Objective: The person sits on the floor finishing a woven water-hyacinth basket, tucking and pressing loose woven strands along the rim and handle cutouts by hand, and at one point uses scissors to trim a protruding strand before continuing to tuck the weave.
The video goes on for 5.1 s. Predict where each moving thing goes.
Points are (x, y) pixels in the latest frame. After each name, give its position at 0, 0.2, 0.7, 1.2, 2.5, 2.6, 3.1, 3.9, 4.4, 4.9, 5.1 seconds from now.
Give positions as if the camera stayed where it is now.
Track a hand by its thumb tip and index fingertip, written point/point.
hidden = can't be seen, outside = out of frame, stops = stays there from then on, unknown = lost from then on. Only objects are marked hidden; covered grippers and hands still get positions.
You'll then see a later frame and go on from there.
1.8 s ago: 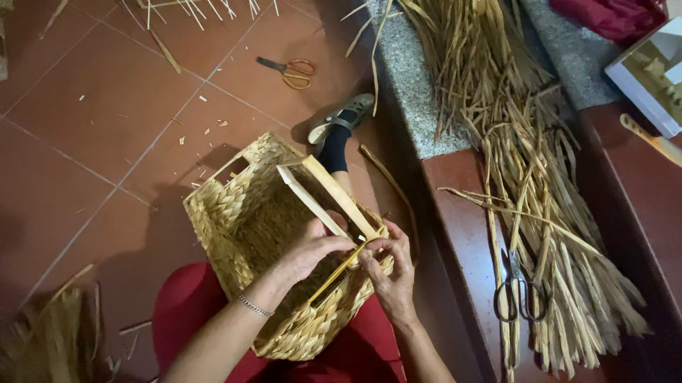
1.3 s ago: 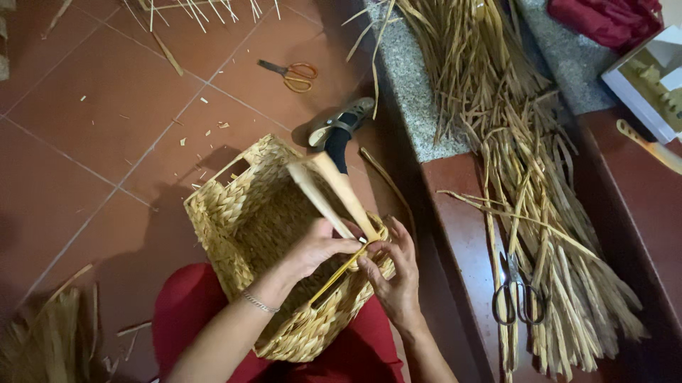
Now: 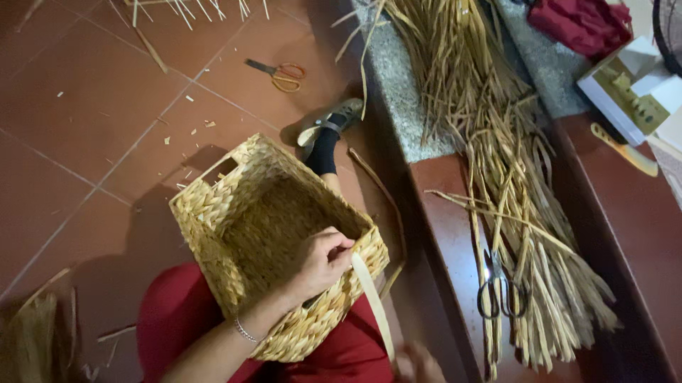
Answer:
flat dried hyacinth strand: (374, 302) (379, 316) (355, 300) (350, 300) (256, 212) (255, 216) (267, 209) (297, 185) (283, 193) (331, 238) (381, 301)
left hand: (351, 250)/(350, 248) (351, 253)/(349, 249) (345, 264)/(343, 259) (330, 273)/(343, 247) (230, 209)/(215, 178) (215, 219)/(203, 191) (310, 229)/(315, 229) (340, 253)/(341, 236) (342, 256)/(344, 244) (320, 226)/(329, 227) (342, 255)/(347, 247)
right hand: (394, 340)/(391, 327) (374, 300)/(372, 287) (350, 303)/(358, 317) (356, 326)/(366, 343) (349, 260)/(371, 221) (349, 262)/(370, 223) (349, 261)/(377, 220) (347, 263)/(356, 259) (348, 263)/(356, 256) (404, 316)/(407, 318) (433, 349)/(436, 347)

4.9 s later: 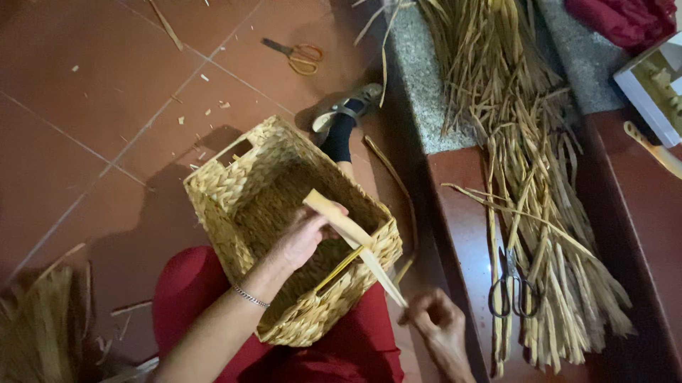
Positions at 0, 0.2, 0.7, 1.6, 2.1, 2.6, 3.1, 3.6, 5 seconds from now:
woven water-hyacinth basket: (290, 229) (291, 229) (290, 228) (293, 226) (294, 227) (295, 228) (296, 225) (297, 217) (298, 217)
flat dried hyacinth strand: (343, 226) (390, 291) (385, 306) (361, 285) (264, 253) (298, 269) (346, 300) (365, 281) (355, 261)
left hand: (333, 213)/(342, 215) (354, 244)/(360, 236) (356, 255)/(360, 240) (351, 258)/(346, 241) (302, 255)/(299, 247) (296, 279)/(295, 288) (333, 271)/(329, 276) (355, 247)/(351, 248) (283, 240)/(263, 215)
right hand: (413, 307)/(416, 310) (439, 341)/(442, 339) (394, 324)/(394, 301) (354, 303)/(370, 314) (339, 283)/(334, 266) (347, 286)/(347, 299) (361, 292)/(366, 311) (366, 294)/(371, 311) (351, 279)/(358, 279)

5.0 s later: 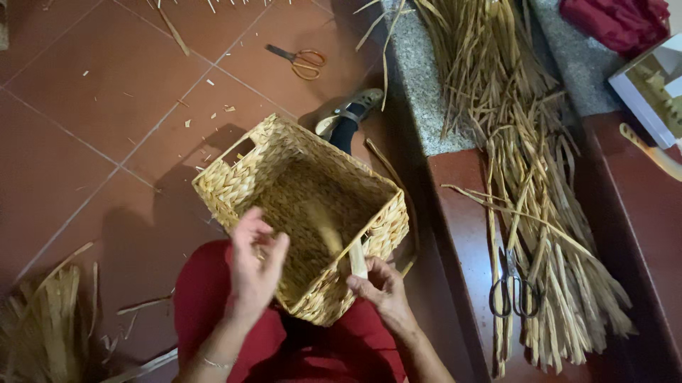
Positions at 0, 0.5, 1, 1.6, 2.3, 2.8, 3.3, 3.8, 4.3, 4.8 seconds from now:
flat dried hyacinth strand: (357, 261) (356, 278) (314, 335) (295, 211) (352, 271) (312, 322) (303, 219) (358, 245) (359, 277) (328, 319)
left hand: (286, 239)/(267, 215) (334, 270)/(340, 258) (347, 285)/(346, 258) (328, 257)/(311, 223) (336, 274)/(333, 262) (338, 273)/(335, 258) (337, 257)/(332, 259) (352, 257)/(340, 252) (353, 250)/(342, 259) (325, 299)/(339, 265)
right hand: (353, 278)/(359, 279) (349, 299)/(363, 309) (307, 374)/(321, 366) (345, 264)/(338, 262) (347, 298)/(357, 284) (299, 359)/(318, 354) (358, 273)/(360, 262) (351, 280)/(355, 274) (342, 309)/(354, 315) (314, 364)/(332, 351)

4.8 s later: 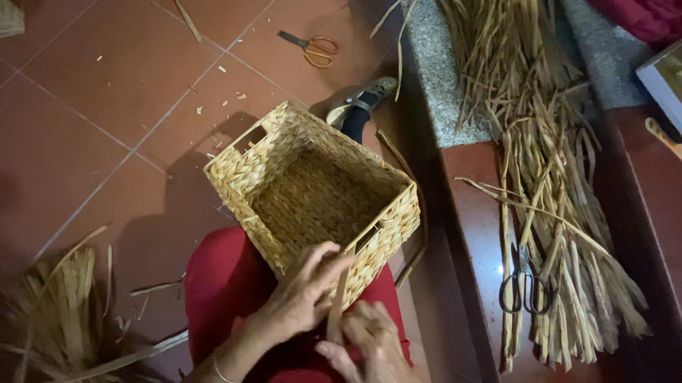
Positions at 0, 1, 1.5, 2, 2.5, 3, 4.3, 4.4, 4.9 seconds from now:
flat dried hyacinth strand: (337, 309) (269, 225) (276, 232) (308, 229) (310, 229) (324, 221) stops
left hand: (334, 288)/(349, 256) (284, 223)/(226, 191) (260, 234)/(251, 211) (311, 247)/(319, 248) (324, 266)/(323, 240) (332, 269)/(330, 255) (334, 264)/(335, 260) (334, 263)/(337, 257) (332, 268)/(331, 266)
right hand: (322, 352)/(340, 340) (345, 250)/(343, 258) (342, 274)/(344, 259) (341, 272)/(347, 262) (335, 279)/(344, 263) (345, 274)/(349, 260) (343, 272)/(346, 268) (341, 274)/(345, 267) (341, 279)/(352, 273)

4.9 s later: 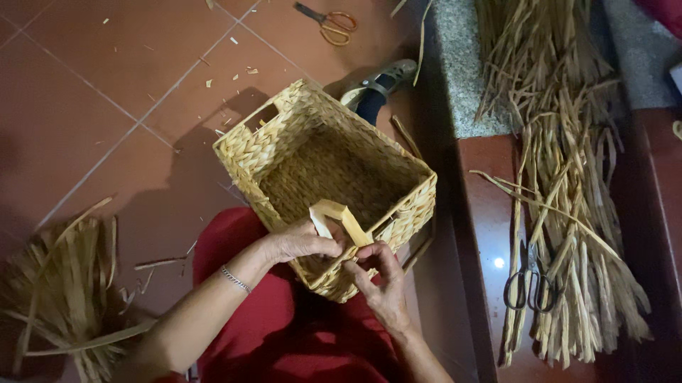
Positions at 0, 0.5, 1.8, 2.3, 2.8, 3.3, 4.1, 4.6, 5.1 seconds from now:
woven water-hyacinth basket: (323, 189) (324, 189) (325, 190) (323, 189) (323, 190) (324, 193) (323, 194) (319, 192) (296, 168)
flat dried hyacinth strand: (331, 209) (333, 210) (335, 216) (338, 221) (357, 294) (357, 311) (341, 290) (321, 305) (246, 265)
left hand: (339, 253)/(338, 252) (342, 252)/(343, 246) (340, 249)/(348, 231) (339, 266)/(349, 228) (339, 264)/(343, 223) (344, 257)/(343, 233) (340, 250)/(339, 243) (316, 244)/(313, 239) (255, 181)/(259, 180)
right hand: (348, 265)/(359, 260) (346, 263)/(357, 259) (354, 271)/(357, 257) (371, 271)/(369, 274) (387, 352)/(383, 350) (344, 290)/(344, 291) (331, 298)/(332, 305) (414, 297)/(399, 315) (417, 306)/(416, 317)

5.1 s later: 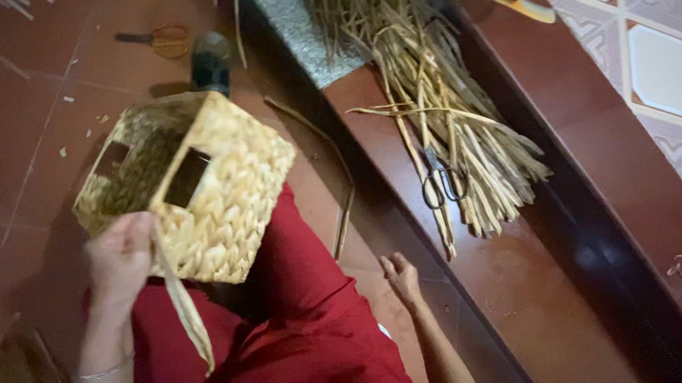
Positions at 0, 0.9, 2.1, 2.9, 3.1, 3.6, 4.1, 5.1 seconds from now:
woven water-hyacinth basket: (186, 189) (211, 173) (196, 176) (201, 175) (203, 174) (202, 181) (212, 174) (212, 174)
flat dried hyacinth strand: (182, 301) (292, 230) (313, 147) (348, 164) (348, 164) (254, 117) (257, 249) (272, 209)
black-handled scissors: (441, 179) (440, 179) (295, 217) (282, 220) (284, 221) (316, 211) (289, 234) (256, 232)
left hand: (147, 220)/(154, 218) (235, 186)/(232, 157) (297, 168)/(300, 160) (321, 173)/(322, 168) (325, 176)/(324, 172) (220, 146)/(223, 145) (252, 239)/(260, 219) (255, 223)/(265, 222)
right hand: (377, 254)/(383, 263) (426, 181)/(450, 179) (300, 225)/(305, 183) (280, 218)/(286, 175) (283, 217)/(289, 172) (328, 212)/(327, 177) (300, 252)/(301, 213) (272, 262)/(271, 214)

